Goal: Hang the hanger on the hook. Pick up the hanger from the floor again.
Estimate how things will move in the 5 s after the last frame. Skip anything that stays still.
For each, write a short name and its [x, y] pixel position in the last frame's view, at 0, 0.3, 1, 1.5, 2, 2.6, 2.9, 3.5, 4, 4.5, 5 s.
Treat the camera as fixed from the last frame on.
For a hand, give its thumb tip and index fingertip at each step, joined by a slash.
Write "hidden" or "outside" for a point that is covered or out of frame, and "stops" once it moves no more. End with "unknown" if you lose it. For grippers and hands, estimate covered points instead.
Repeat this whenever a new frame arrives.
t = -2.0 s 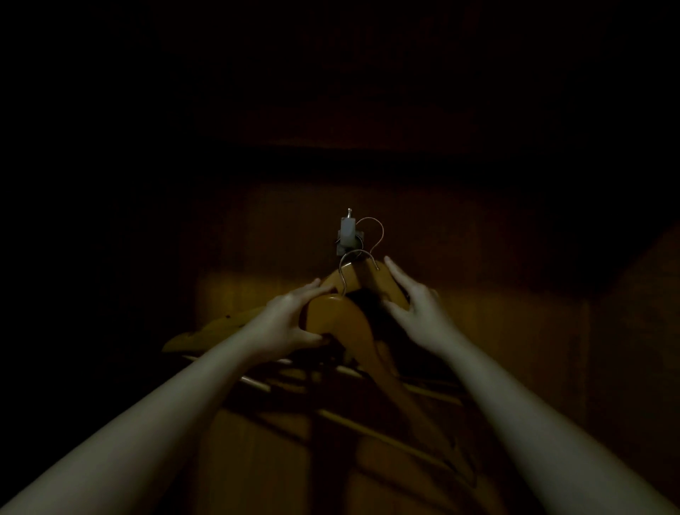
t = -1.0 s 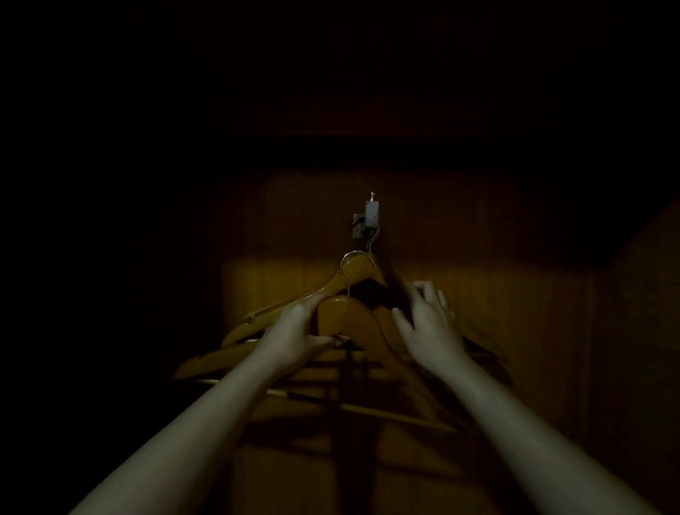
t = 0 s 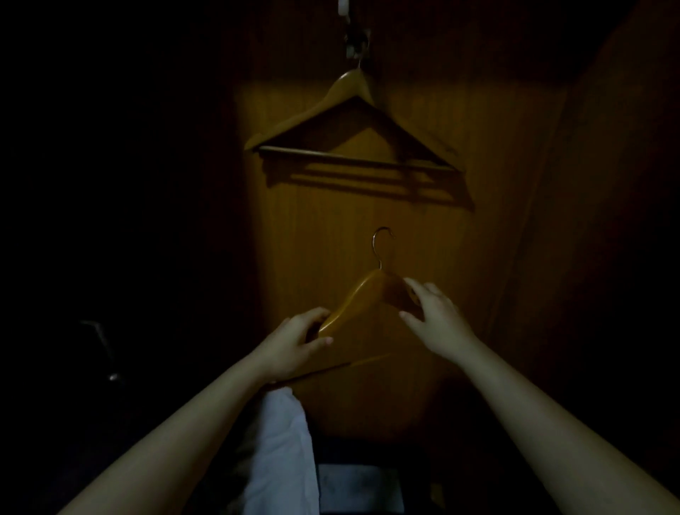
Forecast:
slim wooden hanger: [376, 291] [404, 331] [432, 297] [418, 190] [382, 87] [347, 76] [348, 81] [347, 86] [347, 86] hidden hidden
left hand: [334, 336]/[341, 319] [365, 374]/[375, 359] [371, 338]/[357, 287] [368, 224]/[371, 181] [351, 115]/[354, 77] [324, 101]/[322, 77] [327, 109]/[325, 92] [359, 169]/[366, 144] [448, 353]/[457, 349] outside outside
right hand: [397, 310]/[402, 274] [383, 339]/[408, 319] [426, 302]/[415, 296] [426, 193]/[419, 204] [394, 119]/[404, 64] [364, 96]/[361, 64] [368, 104]/[376, 69] [384, 161]/[387, 143] [467, 364]/[466, 358] outside unknown

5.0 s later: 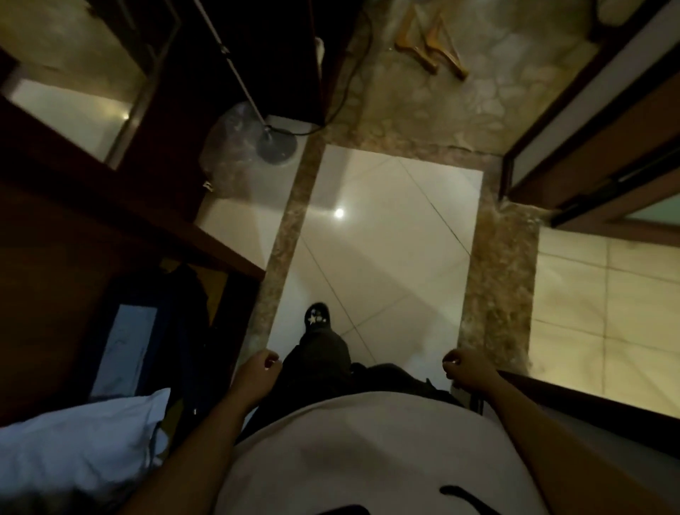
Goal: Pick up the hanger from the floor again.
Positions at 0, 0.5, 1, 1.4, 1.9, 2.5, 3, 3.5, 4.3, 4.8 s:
left hand: [279, 361]/[278, 356] [304, 255]/[305, 261] [326, 163]/[325, 173] [434, 95]/[429, 107] [454, 18]/[454, 27] outside outside outside [415, 41]/[400, 40] [415, 42]/[413, 45]
right hand: [444, 364]/[444, 365] [428, 270]/[425, 276] [435, 135]/[429, 142] [547, 113]/[539, 124] [543, 29]/[535, 41] outside outside outside [425, 47]/[425, 34] [432, 35]/[440, 20]

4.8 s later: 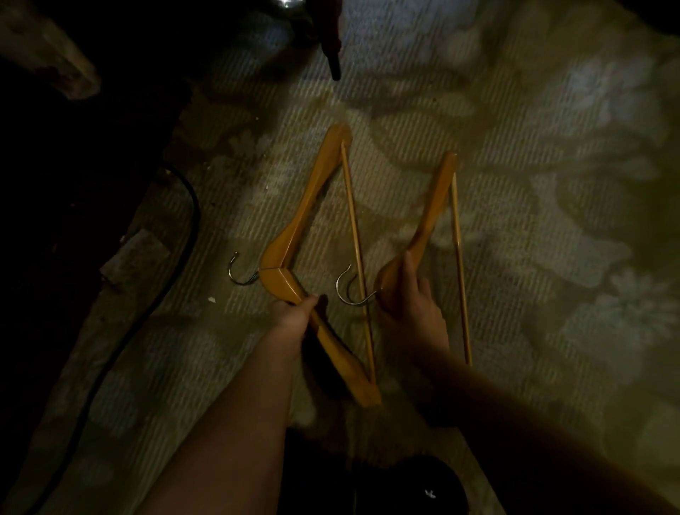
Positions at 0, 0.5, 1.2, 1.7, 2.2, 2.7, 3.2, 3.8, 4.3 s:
wide-shouldered wooden hanger: [397, 287] [474, 298] hidden hidden hidden hidden hidden hidden hidden
wide-shouldered wooden hanger: [279, 270] [300, 243] hidden hidden hidden hidden hidden hidden hidden
left hand: [319, 294]/[314, 300] [352, 304]/[351, 297] unknown
right hand: [373, 304]/[410, 248] [455, 323]/[491, 259] unknown

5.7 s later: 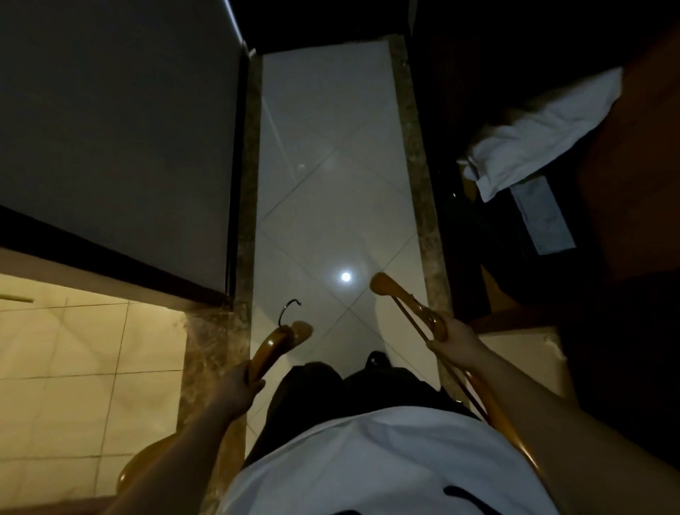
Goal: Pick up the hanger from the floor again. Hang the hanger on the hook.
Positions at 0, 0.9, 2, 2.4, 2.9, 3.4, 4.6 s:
wide-shouldered wooden hanger: [438, 330] [434, 230] [651, 30] outside outside hidden hidden
wide-shouldered wooden hanger: [276, 343] [328, 159] outside outside outside hidden hidden
left hand: [261, 382]/[260, 374] [300, 170]/[302, 169] outside outside outside unknown
right hand: [429, 344]/[429, 322] [421, 240]/[435, 233] [644, 33]/[658, 33] outside outside unknown

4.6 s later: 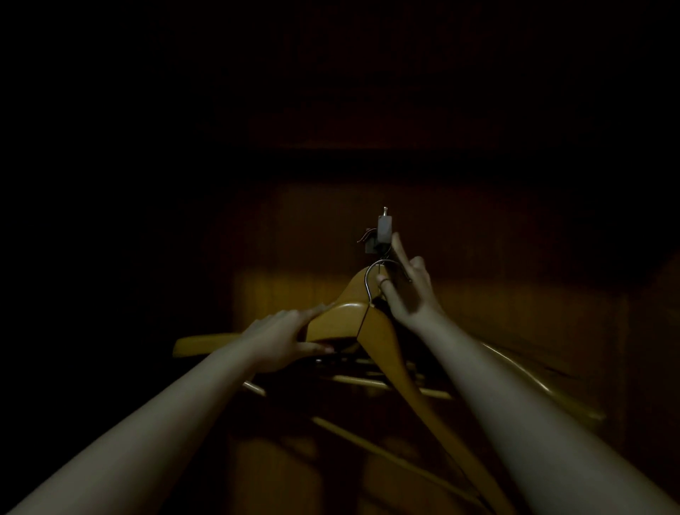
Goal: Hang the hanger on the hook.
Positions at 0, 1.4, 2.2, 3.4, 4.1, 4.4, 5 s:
wide-shouldered wooden hanger: [373, 285] [381, 329] [381, 329] [381, 329] hidden hidden hidden
wide-shouldered wooden hanger: [358, 323] outside outside [422, 457] [383, 276] [378, 289] [377, 300]
left hand: [330, 348]/[331, 299] outside outside [379, 469]/[370, 385] [356, 289]/[345, 259] [350, 307]/[338, 274] [372, 411]/[369, 356]
right hand: [377, 270]/[397, 227] outside outside [449, 493]/[450, 382] [410, 301]/[402, 242] [394, 315]/[395, 269] [409, 412]/[410, 358]

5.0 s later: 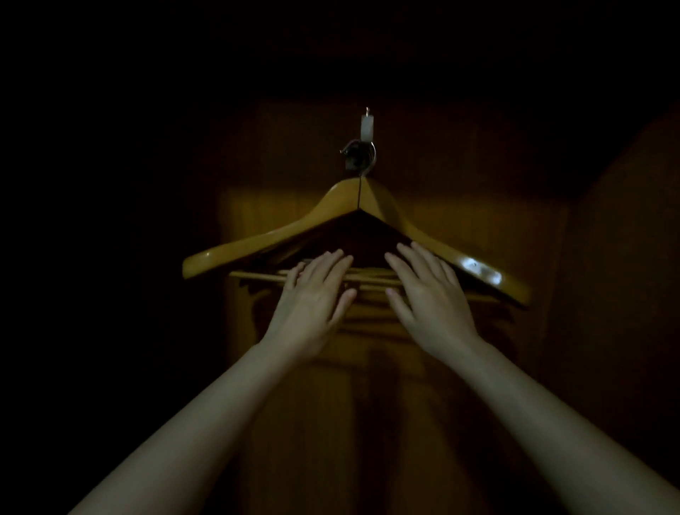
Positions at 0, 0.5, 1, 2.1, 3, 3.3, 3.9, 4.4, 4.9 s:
left hand: [355, 285]/[352, 248] outside unknown
right hand: [384, 287]/[386, 249] outside unknown

